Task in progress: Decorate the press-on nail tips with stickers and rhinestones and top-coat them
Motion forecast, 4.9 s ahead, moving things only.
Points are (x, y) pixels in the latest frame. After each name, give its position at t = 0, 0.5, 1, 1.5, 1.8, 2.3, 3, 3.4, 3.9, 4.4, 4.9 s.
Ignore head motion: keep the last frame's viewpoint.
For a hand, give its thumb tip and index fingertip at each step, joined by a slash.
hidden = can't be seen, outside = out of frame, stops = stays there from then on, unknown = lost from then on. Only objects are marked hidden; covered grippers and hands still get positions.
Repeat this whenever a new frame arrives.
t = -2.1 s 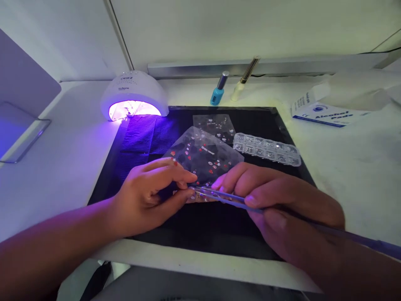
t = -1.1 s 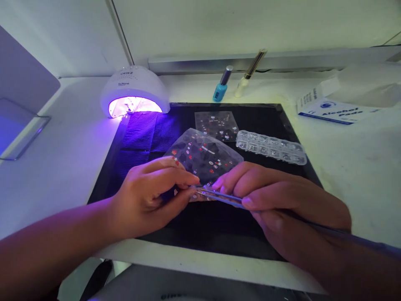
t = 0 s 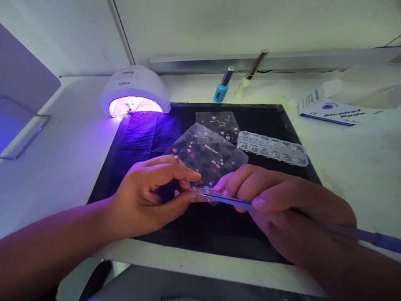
blue tweezers: (285, 212) (298, 199) (291, 196) (288, 195) (287, 194) (287, 195) (287, 194) (288, 195) (288, 192) (300, 167) (297, 164)
clear sticker sheet with red designs: (206, 156) (177, 137) (185, 140) stops
left hand: (233, 194)/(242, 185) (208, 158)/(211, 149) (208, 179)/(220, 179) (209, 193)/(229, 203) (210, 194)/(228, 202) (212, 197)/(233, 203) (212, 197)/(238, 202) (212, 198)/(239, 202) (216, 201)/(240, 202) (224, 205)/(235, 196) (230, 215)/(245, 200)
right hand: (298, 213)/(290, 220) (288, 187)/(282, 194) (276, 188)/(268, 195) (274, 187)/(267, 196) (273, 188)/(267, 195) (272, 190)/(267, 198) (272, 188)/(266, 197) (272, 190)/(267, 198) (273, 187)/(264, 194) (297, 159)/(293, 161) (298, 162)/(295, 161)

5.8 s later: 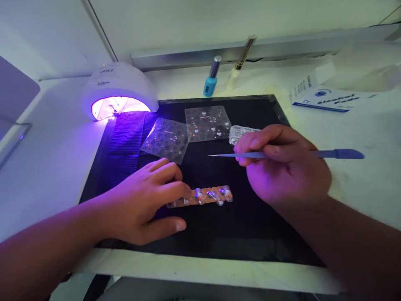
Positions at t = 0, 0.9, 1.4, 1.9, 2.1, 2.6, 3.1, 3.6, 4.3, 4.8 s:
blue tweezers: (286, 154) (287, 154) (283, 151) (277, 145) (278, 145) (277, 145) (272, 147) (254, 145) (256, 147) (258, 143)
left hand: (217, 220)/(227, 198) (217, 218)/(226, 197) (213, 194)/(229, 200) (217, 194)/(227, 203) (219, 194)/(230, 200) (201, 181)/(205, 168) (179, 164)/(182, 174) (172, 153)/(181, 163) (241, 232)/(259, 208) (237, 226)/(254, 209)
right hand: (294, 149)/(289, 150) (293, 149)/(288, 151) (293, 148)/(288, 147) (290, 135)/(287, 143) (291, 136)/(290, 141) (297, 136)/(294, 143) (298, 137)/(292, 144) (271, 147)/(283, 139) (278, 145)/(279, 143) (279, 146)/(279, 144)

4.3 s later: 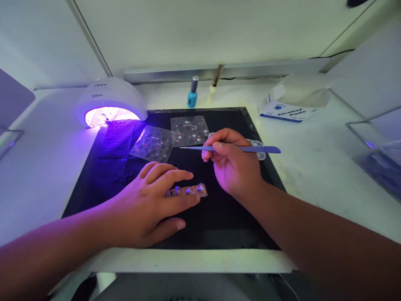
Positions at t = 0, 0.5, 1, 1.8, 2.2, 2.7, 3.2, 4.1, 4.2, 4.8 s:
blue tweezers: (231, 149) (231, 145) (230, 145) (228, 148) (227, 146) (228, 148) (231, 148) (232, 148) (230, 148) (228, 162)
left hand: (219, 221)/(234, 200) (216, 216)/(230, 202) (215, 217)/(232, 199) (209, 195)/(214, 183) (234, 200)/(217, 188) (228, 197)/(220, 193) (226, 209)/(231, 194) (213, 195)/(210, 199) (204, 175)/(199, 186) (199, 181)/(194, 196)
right hand: (247, 147)/(247, 145) (247, 147)/(246, 146) (247, 147)/(246, 146) (244, 143)/(244, 143) (243, 140)/(244, 139) (243, 142)/(244, 142) (244, 141)/(245, 139) (243, 141)/(247, 140) (243, 141)/(246, 140) (243, 155)/(241, 152)

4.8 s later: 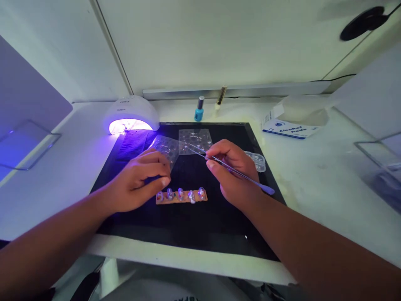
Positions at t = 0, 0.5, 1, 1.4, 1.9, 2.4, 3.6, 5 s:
blue tweezers: (230, 168) (231, 160) (231, 161) (230, 159) (232, 157) (227, 164) (209, 191) (209, 191)
silver polish cap with brush: (200, 103) (200, 103) (200, 103) (200, 103) (200, 103) (200, 103) (200, 103) (196, 113)
left hand: (204, 179)/(200, 191) (210, 192)/(220, 199) (189, 171)/(194, 176) (188, 191)/(195, 198) (191, 193)/(196, 199) (182, 158)/(176, 161) (198, 169)/(201, 166) (203, 170)/(207, 169)
right hand: (243, 163)/(241, 160) (241, 160)/(241, 158) (241, 157)/(243, 155) (243, 155)/(244, 152) (244, 153)/(245, 149) (245, 156)/(242, 154) (254, 173)/(247, 176) (234, 117)/(238, 113)

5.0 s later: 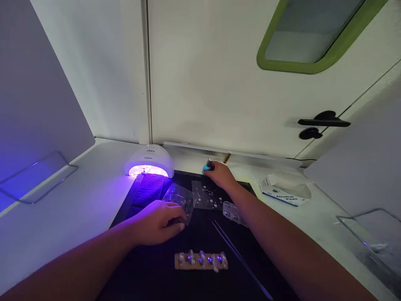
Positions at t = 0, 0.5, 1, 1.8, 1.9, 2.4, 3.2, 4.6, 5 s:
turquoise gel polish bottle: (206, 169) (206, 194) (195, 215) stops
silver polish cap with brush: (209, 164) (217, 188) (207, 214) (210, 217) (211, 217) (213, 215) (229, 209) (247, 239) (246, 239)
left hand: (218, 226)/(220, 226) (213, 218)/(216, 219) (209, 210)/(210, 208) (206, 206)/(208, 203) (206, 205)/(208, 202) (207, 208)/(210, 204) (207, 211)/(210, 207) (204, 210)/(206, 206) (204, 209)/(206, 206)
right hand: (239, 171)/(242, 167) (240, 201)/(242, 195) (236, 234)/(239, 229) (236, 226)/(236, 215) (237, 223)/(236, 215) (239, 221)/(239, 218) (254, 213)/(253, 209) (262, 243)/(265, 239) (262, 243)/(263, 239)

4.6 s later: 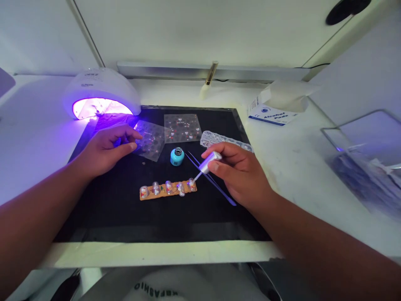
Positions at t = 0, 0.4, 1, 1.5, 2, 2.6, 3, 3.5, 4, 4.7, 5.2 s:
right hand: (237, 165)/(241, 161) (237, 166)/(240, 161) (235, 164)/(238, 163) (235, 166)/(237, 164) (233, 164)/(235, 164) (234, 161)/(237, 162) (233, 166)/(236, 164) (231, 170)/(234, 169) (234, 170)/(238, 169) (235, 164)/(239, 165) (236, 161)/(238, 161)

